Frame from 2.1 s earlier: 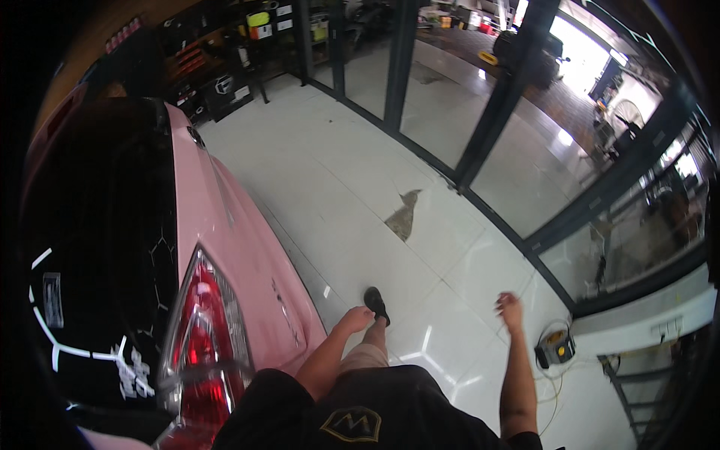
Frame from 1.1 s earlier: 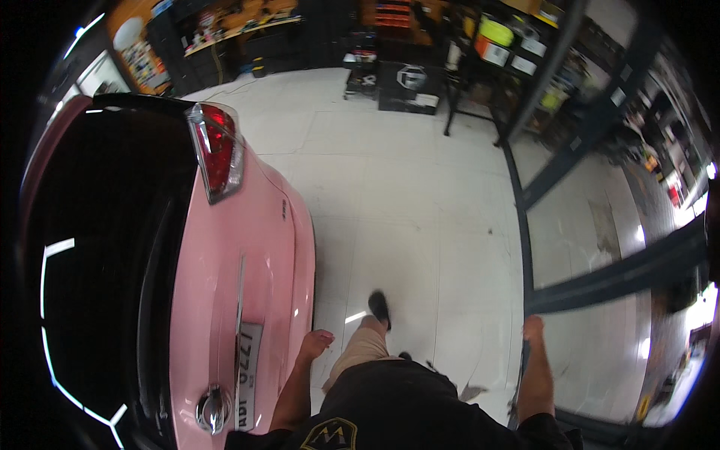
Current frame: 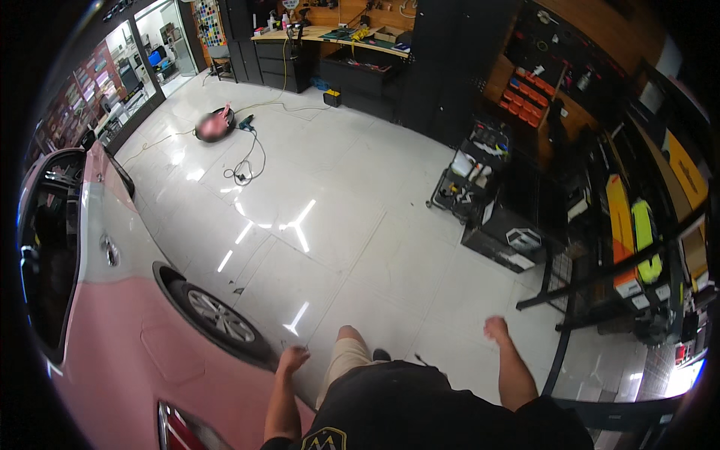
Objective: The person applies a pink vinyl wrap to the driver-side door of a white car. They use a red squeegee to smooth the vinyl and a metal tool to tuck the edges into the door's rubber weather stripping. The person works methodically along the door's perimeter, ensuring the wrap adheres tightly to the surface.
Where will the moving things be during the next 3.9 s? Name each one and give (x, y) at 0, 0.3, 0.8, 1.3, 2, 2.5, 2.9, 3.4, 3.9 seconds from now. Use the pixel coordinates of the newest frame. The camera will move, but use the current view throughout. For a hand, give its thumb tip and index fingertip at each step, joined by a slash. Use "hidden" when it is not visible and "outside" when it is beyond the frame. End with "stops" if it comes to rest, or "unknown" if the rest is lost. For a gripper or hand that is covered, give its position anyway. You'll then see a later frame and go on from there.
red plastic pry tool: hidden hidden hidden hidden (379, 79) (377, 81) (332, 68) (267, 58) (197, 85)
left hand: (309, 355)/(305, 353) (299, 333)/(299, 338) (301, 137)/(302, 142) (280, 152)/(286, 163) (278, 95)/(279, 101) (302, 66)/(302, 71) (302, 93)/(301, 99) (258, 69)/(253, 78) (188, 89)/(189, 92)
right hand: (486, 321)/(485, 326) (448, 194)/(446, 195) (416, 209)/(417, 215) (374, 87)/(375, 89) (378, 79)/(380, 82) (376, 82)/(376, 84) (379, 77)/(380, 80) (275, 50)/(272, 52) (204, 77)/(204, 83)

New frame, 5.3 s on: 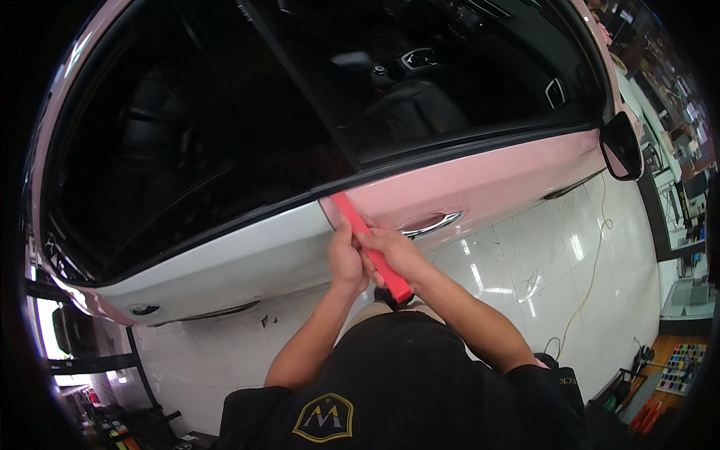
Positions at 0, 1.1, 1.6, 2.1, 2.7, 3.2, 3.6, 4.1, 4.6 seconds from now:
red plastic pry tool: (371, 247) (483, 203) (487, 207) (510, 199) (566, 178) (566, 178) (578, 172) (580, 156) (586, 144)
left hand: (343, 217)/(370, 221) (468, 177)/(486, 191) (468, 177)/(487, 184) (488, 173)/(503, 181) (554, 153)/(561, 166) (554, 154)/(562, 168) (573, 147)/(580, 161) (573, 155)/(583, 164) (586, 155)/(597, 160)
right hand: (363, 233)/(359, 246) (480, 202)/(468, 205) (482, 203)/(473, 211) (506, 192)/(492, 195) (565, 174)/(558, 177) (565, 172)/(556, 177) (576, 174)/(565, 173) (588, 164)/(578, 164) (603, 163)/(595, 164)

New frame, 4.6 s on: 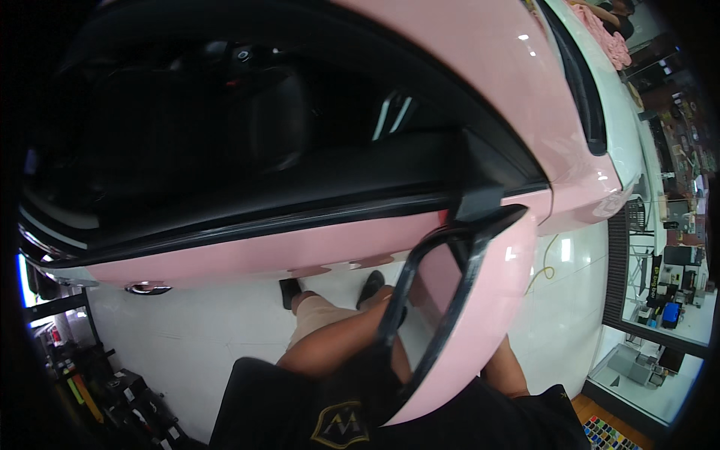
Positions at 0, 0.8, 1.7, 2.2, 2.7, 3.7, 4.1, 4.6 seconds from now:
red plastic pry tool: (443, 219) (512, 249) (528, 246) (548, 216) (533, 218) (491, 246) (390, 218) (361, 262)
left hand: (434, 239)/(458, 255) (507, 208)/(523, 228) (510, 217)/(532, 226) (530, 197)/(542, 216) (520, 206)/(528, 217) (452, 237)/(461, 231) (410, 248)/(417, 249) (328, 250)/(346, 255)
right hand: (459, 269)/(442, 264) (516, 236)/(501, 245) (538, 261)/(528, 271) (566, 226)/(559, 237) (547, 224)/(545, 237) (483, 238)/(479, 253) (436, 256)/(431, 262) (360, 264)/(363, 281)

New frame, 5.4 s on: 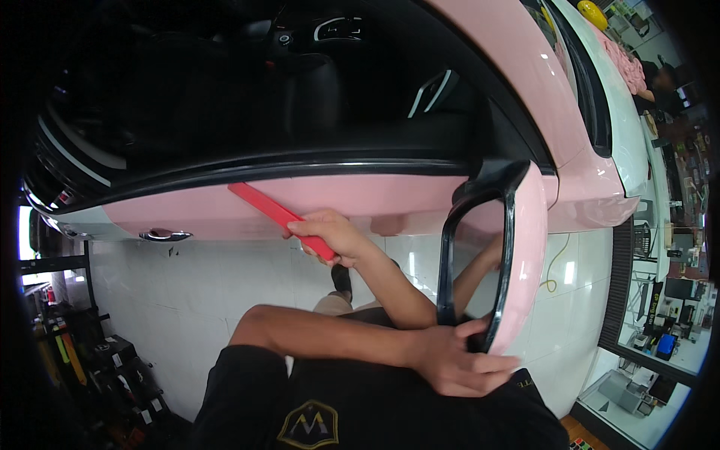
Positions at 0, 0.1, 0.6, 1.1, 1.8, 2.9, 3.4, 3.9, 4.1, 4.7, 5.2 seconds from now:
red plastic pry tool: (282, 219) (283, 218) (283, 217) (282, 217) (231, 215) (143, 221) (142, 224) (137, 224) (136, 225) (134, 233) (124, 236)
left hand: (486, 372)/(501, 376) (499, 373)/(508, 375) (488, 372)/(500, 376) (414, 338)/(435, 343) (228, 211)/(256, 221) (138, 213)/(155, 219) (103, 193)/(111, 211) (106, 194)/(115, 211) (101, 194)/(113, 204) (104, 198)/(109, 203) (106, 201)/(110, 204)
right hand: (292, 222)/(289, 239) (291, 221)/(289, 239) (292, 222)/(290, 238) (291, 222)/(289, 237) (245, 212)/(249, 233) (136, 222)/(142, 234) (141, 235)/(147, 241) (137, 234)/(141, 240) (137, 236)/(140, 241) (135, 242)/(136, 247) (121, 219)/(122, 232)

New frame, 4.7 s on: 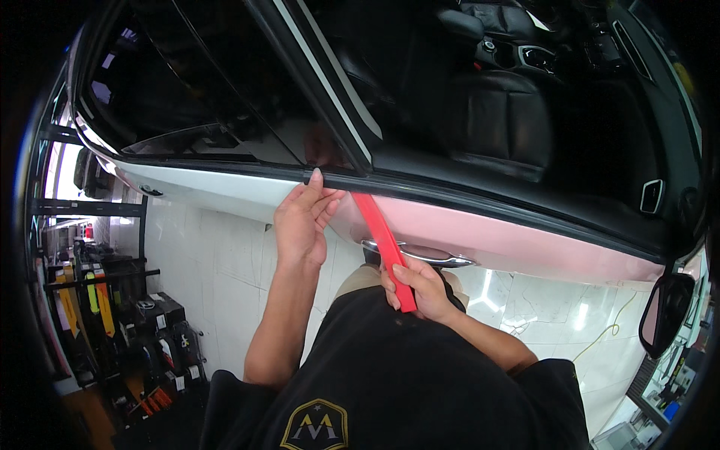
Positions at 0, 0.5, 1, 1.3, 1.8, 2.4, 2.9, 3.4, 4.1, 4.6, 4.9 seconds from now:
red plastic pry tool: (386, 249) (355, 247) (359, 243) (358, 245) (422, 271) (416, 259) (419, 263) (415, 314) (417, 337) (311, 263) (305, 235)
left hand: (316, 173)/(320, 184) (320, 179)/(324, 186) (318, 181)/(324, 185) (316, 182)/(324, 186) (315, 180)/(323, 184) (316, 186)/(325, 184) (317, 186)/(326, 184) (319, 190)/(329, 184) (306, 164)/(327, 157) (293, 159)/(328, 160) (301, 159)/(342, 167)
right hand: (395, 265)/(381, 268) (355, 219)/(341, 236) (356, 221)/(344, 236) (357, 223)/(345, 238) (426, 242)/(405, 262) (423, 235)/(405, 248) (427, 235)/(409, 250) (418, 298)/(413, 302) (412, 339)/(421, 322) (305, 281)/(318, 260) (298, 260)/(310, 241)

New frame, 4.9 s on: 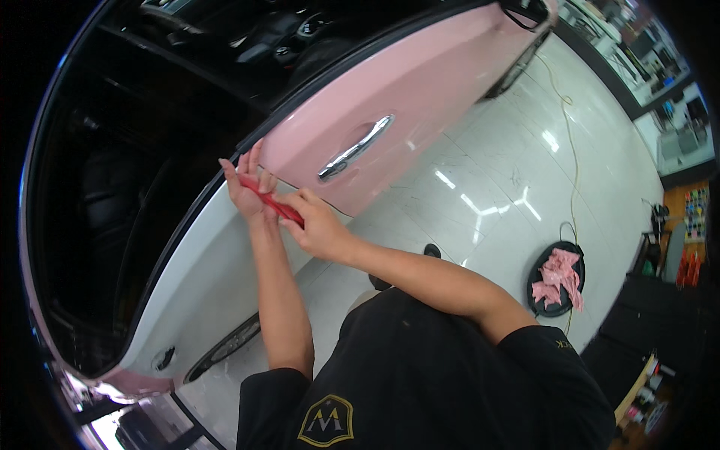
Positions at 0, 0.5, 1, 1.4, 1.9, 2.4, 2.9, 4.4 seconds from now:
red plastic pry tool: (273, 202) (276, 223) (266, 228) (264, 232) (292, 319) (413, 359) hidden (503, 228)
pink-wrapped front car door: (388, 96) (388, 96) (388, 96) (389, 90) (417, 103) (503, 142) (531, 174) (549, 176)
left hand: (227, 156)/(255, 142) (240, 157)/(257, 141) (237, 162)/(253, 150) (235, 174)/(250, 173) (285, 240)/(298, 242) (450, 286)/(443, 284) (542, 319)/(529, 307) (515, 216)/(508, 223)
right hand: (285, 222)/(279, 198) (491, 302)/(489, 301) (438, 253)/(436, 250) (358, 137)/(355, 143) (399, 158)/(399, 162) (492, 202)/(488, 207) (541, 209)/(533, 215) (540, 278)/(553, 235)

